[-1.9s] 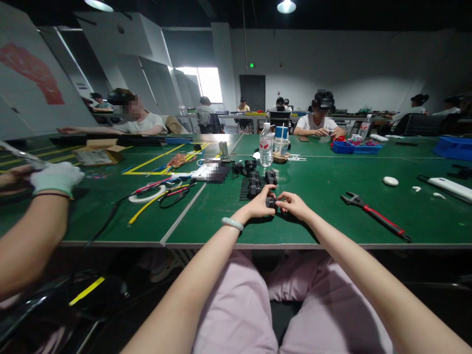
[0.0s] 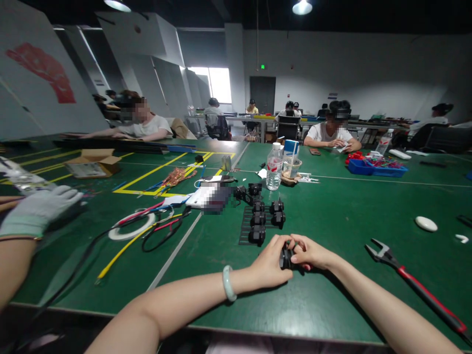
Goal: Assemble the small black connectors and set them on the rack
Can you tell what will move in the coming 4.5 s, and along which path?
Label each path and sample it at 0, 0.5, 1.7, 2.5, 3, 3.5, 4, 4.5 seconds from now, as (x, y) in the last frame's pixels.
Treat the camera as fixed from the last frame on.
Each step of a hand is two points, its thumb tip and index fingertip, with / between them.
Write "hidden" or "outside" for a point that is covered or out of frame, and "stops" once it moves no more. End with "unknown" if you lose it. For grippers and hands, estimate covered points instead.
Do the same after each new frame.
left hand: (286, 271)/(295, 247) (284, 269)/(293, 240) (285, 263)/(292, 233) stops
right hand: (292, 261)/(289, 248) (291, 260)/(291, 249) (292, 255)/(292, 246) (293, 246)/(292, 251) (293, 245)/(294, 253) (301, 261)/(295, 244) (297, 261)/(293, 250) (295, 261)/(292, 248)

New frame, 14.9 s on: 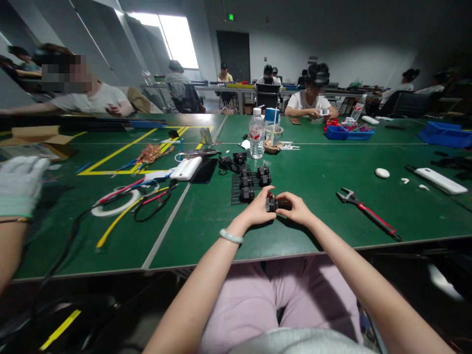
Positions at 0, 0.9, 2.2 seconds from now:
small black connector: (271, 205) (269, 214) (267, 217)
left hand: (274, 215)/(276, 189) (272, 224)/(271, 196) (271, 228)/(262, 205)
right hand: (277, 212)/(276, 200) (277, 219)/(274, 208) (277, 226)/(273, 207)

